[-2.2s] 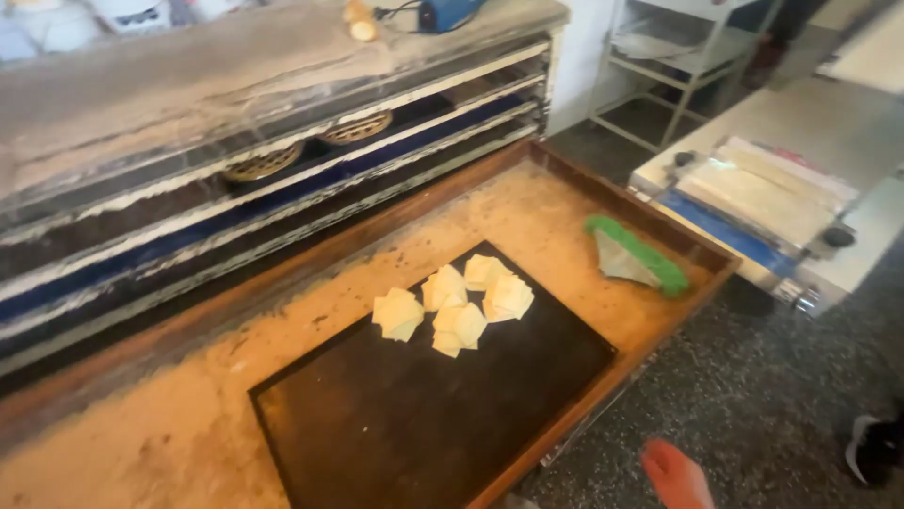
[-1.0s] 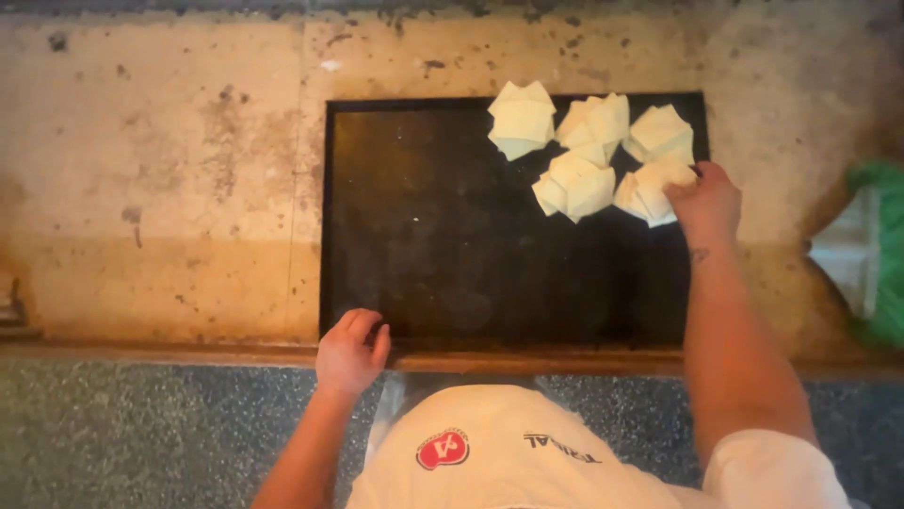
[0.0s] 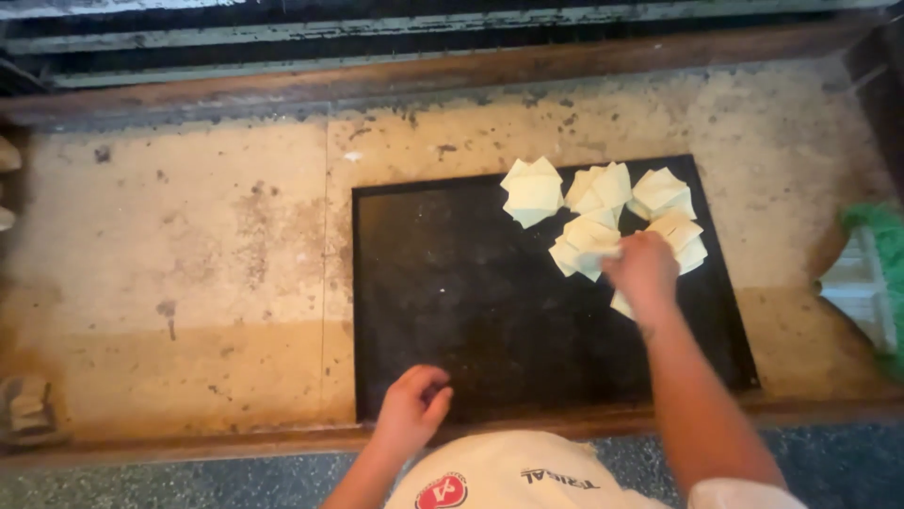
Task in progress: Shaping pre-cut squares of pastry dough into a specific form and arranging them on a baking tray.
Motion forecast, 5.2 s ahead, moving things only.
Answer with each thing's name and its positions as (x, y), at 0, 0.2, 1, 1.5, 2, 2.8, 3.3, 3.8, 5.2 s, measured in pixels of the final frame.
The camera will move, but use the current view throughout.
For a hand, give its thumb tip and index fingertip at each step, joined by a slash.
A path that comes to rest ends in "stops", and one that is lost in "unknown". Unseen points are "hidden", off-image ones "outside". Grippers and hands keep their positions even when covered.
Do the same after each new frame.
slit piece of pastry dough: (599, 250) (506, 324) (437, 294) (405, 274) (394, 237) (374, 209) stops
slit piece of pastry dough: (534, 192) (534, 192) (534, 192) (534, 192) (534, 192) (528, 183) (444, 264) (423, 263) (395, 270)
left hand: (446, 387)/(447, 376) (489, 355)/(470, 303) (431, 272)/(434, 284) (396, 248)/(406, 261) (390, 272)/(391, 257) (391, 285)/(391, 272) (420, 266)/(426, 250) (423, 256)/(428, 256) (397, 257)/(405, 260)
right hand: (599, 259)/(614, 248) (509, 319)/(513, 303) (450, 295)/(441, 292) (417, 258)/(414, 259) (398, 225)/(405, 219) (536, 183)/(546, 164) (471, 258)/(461, 260) (438, 262)/(449, 225) (416, 270)/(418, 232)

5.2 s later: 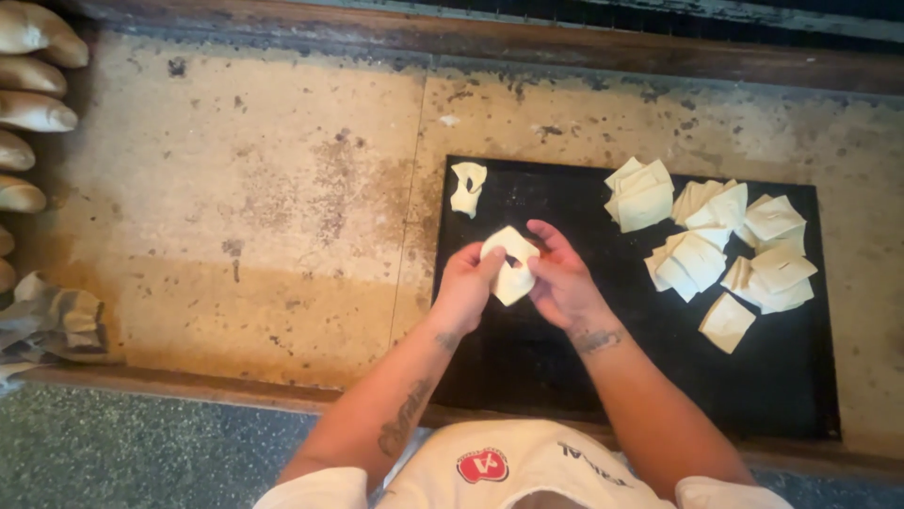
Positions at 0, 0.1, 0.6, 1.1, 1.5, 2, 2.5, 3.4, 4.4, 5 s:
slit piece of pastry dough: (510, 264) (504, 256) (484, 273) (471, 296) (464, 255) (461, 243) stops
slit piece of pastry dough: (644, 197) (644, 197) (644, 197) (644, 197) (644, 197) (644, 197) (644, 197) (637, 199) (513, 297) (483, 290)
left hand: (502, 247)/(507, 251) (496, 242)/(501, 245) (489, 258)/(486, 272) (481, 282)/(478, 284) (473, 296)/(456, 260) (454, 276)/(454, 274) (447, 213)/(448, 214) (498, 290)/(501, 278) (509, 293)/(501, 278) (488, 292)/(488, 302)
right hand: (522, 265)/(529, 224) (511, 262)/(518, 230) (499, 275)/(490, 259) (484, 280)/(480, 277) (471, 238)/(479, 227) (477, 228)/(478, 229) (473, 212)/(478, 202) (620, 231)/(639, 237) (516, 284)/(518, 271) (494, 298)/(487, 287)

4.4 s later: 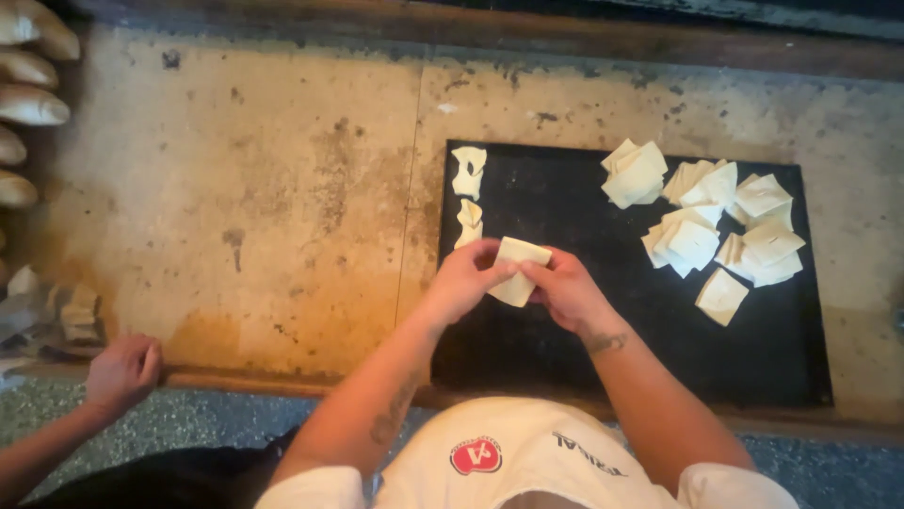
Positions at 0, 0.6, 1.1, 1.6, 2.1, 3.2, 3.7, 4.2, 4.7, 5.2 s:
slit piece of pastry dough: (517, 270) (487, 267) (469, 308) (469, 286) (464, 282) hidden hidden hidden (464, 289) (464, 289)
slit piece of pastry dough: (637, 173) (637, 173) (637, 173) (637, 173) (632, 169) (529, 263) (509, 266) (493, 294) (475, 356) (471, 348)
left hand: (513, 266)/(504, 253) (492, 269)/(491, 279) (473, 281)/(471, 301) (464, 324)/(454, 293) (464, 327)/(456, 299) (510, 247)/(522, 240) (491, 242)/(504, 236) (485, 253)/(489, 257) (485, 346)/(480, 353) (462, 367)/(452, 352)
right hand: (519, 260)/(519, 248) (497, 277)/(489, 267) (476, 297)/(474, 294) (474, 279)/(482, 269) (625, 183)/(629, 168) (544, 262)/(563, 249) (517, 264)/(534, 251) (505, 299)/(485, 295) (482, 323)/(480, 324) (477, 328)/(482, 320)

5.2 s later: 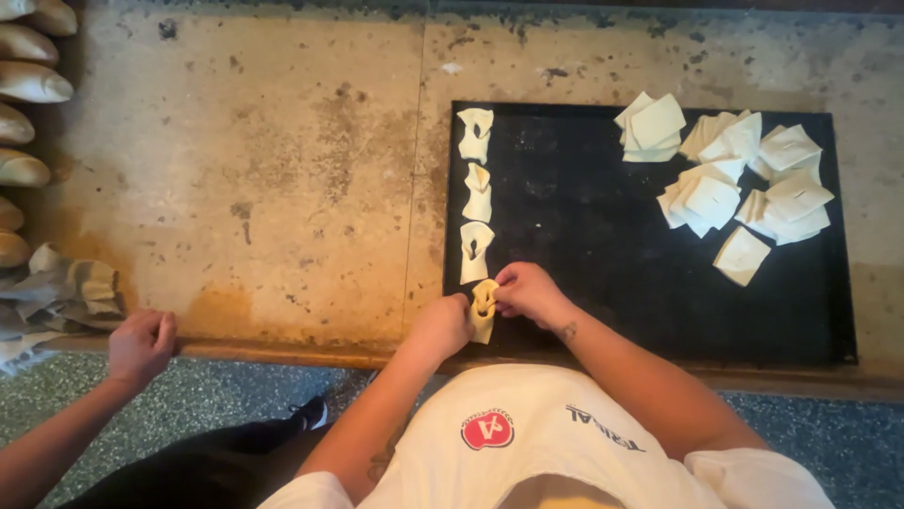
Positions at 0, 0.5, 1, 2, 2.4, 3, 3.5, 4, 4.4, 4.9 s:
slit piece of pastry dough: (475, 252) (476, 250) (475, 249) (478, 227) stops
slit piece of pastry dough: (655, 122) (655, 122) (655, 122) (538, 217) (517, 223) (515, 258) (527, 168) (515, 132) stops
slit piece of pastry dough: hidden hidden hidden (655, 127) (655, 127) (655, 127) (655, 127) (655, 127) (650, 130) (578, 182)
left hand: (475, 332)/(465, 318) (468, 275)/(455, 263) (478, 275)/(459, 259) (538, 231)/(526, 209) (520, 226)/(524, 230) (526, 225)/(521, 250) (529, 208)/(515, 196) (502, 162)/(506, 166) (540, 211)/(541, 210) (575, 181)/(564, 163)
right hand: (489, 292)/(494, 285) (490, 246)/(498, 236) (499, 205)/(496, 197) (542, 212)/(544, 177) (525, 239)/(522, 214) (530, 255)/(527, 250) (534, 155)/(542, 151) (529, 126)/(531, 122) (665, 132)/(671, 119) (590, 183)/(595, 157)

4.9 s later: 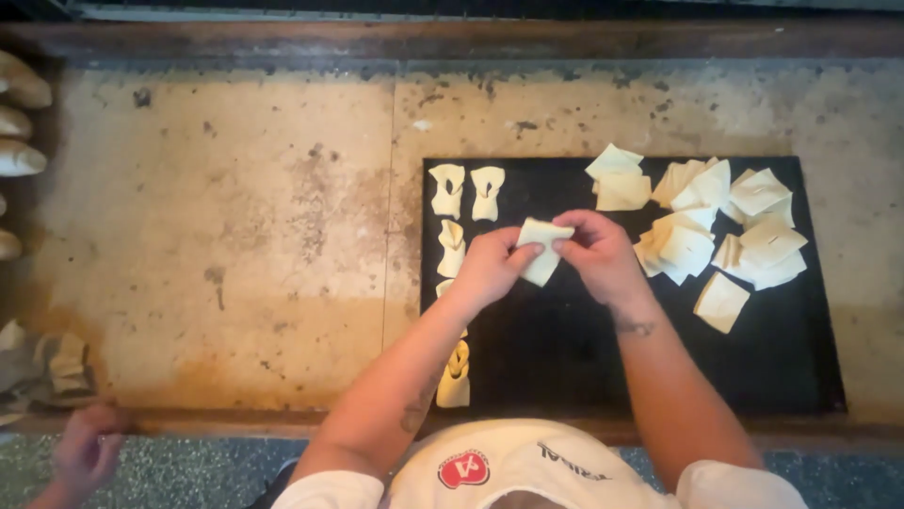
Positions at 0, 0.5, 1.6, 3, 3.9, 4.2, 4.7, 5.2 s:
slit piece of pastry dough: (541, 250) (512, 256) (500, 299) (493, 253) stops
slit piece of pastry dough: (623, 191) (623, 191) (623, 191) (615, 194) (620, 190) (559, 280) (576, 274) (555, 305)
left hand: (539, 247)/(529, 228) (514, 251)/(518, 266) (507, 285)/(502, 298) (508, 308)/(509, 293) (539, 317)/(540, 296) (558, 261)/(546, 248) (547, 252)/(554, 256) (554, 273)/(550, 285)
right hand: (556, 246)/(559, 220) (526, 266)/(526, 242) (506, 274)/(502, 272) (629, 187)/(643, 164) (630, 198)/(625, 188) (567, 248)/(566, 215) (566, 277)/(567, 241) (554, 305)/(550, 294)

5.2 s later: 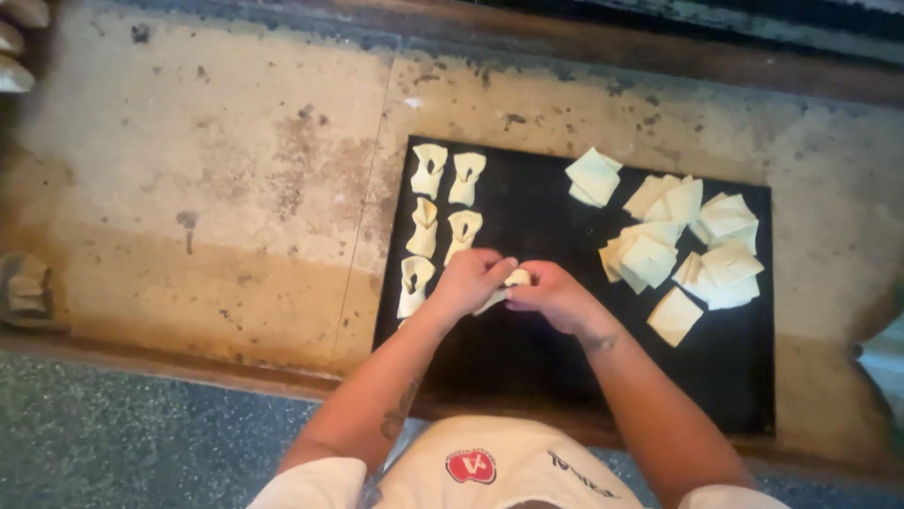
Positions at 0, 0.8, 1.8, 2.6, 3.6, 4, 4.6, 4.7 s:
slit piece of pastry dough: (504, 288) (503, 216) (504, 188) stops
slit piece of pastry dough: (593, 175) (593, 175) (593, 175) (588, 175) (519, 277) (514, 276) (513, 315) (508, 316)
left hand: (513, 260)/(508, 272) (500, 246)/(500, 228) (495, 224)/(497, 221) (516, 291)/(518, 281) (515, 281)/(512, 278) (507, 263)/(509, 263) (518, 291)/(516, 286) (514, 297)/(510, 296)
right hand: (509, 292)/(508, 281) (511, 208)/(516, 208) (516, 183)/(519, 181) (586, 177)/(609, 175) (525, 276)/(530, 248) (515, 279)/(532, 236) (524, 326)/(499, 311) (502, 334)/(498, 317)

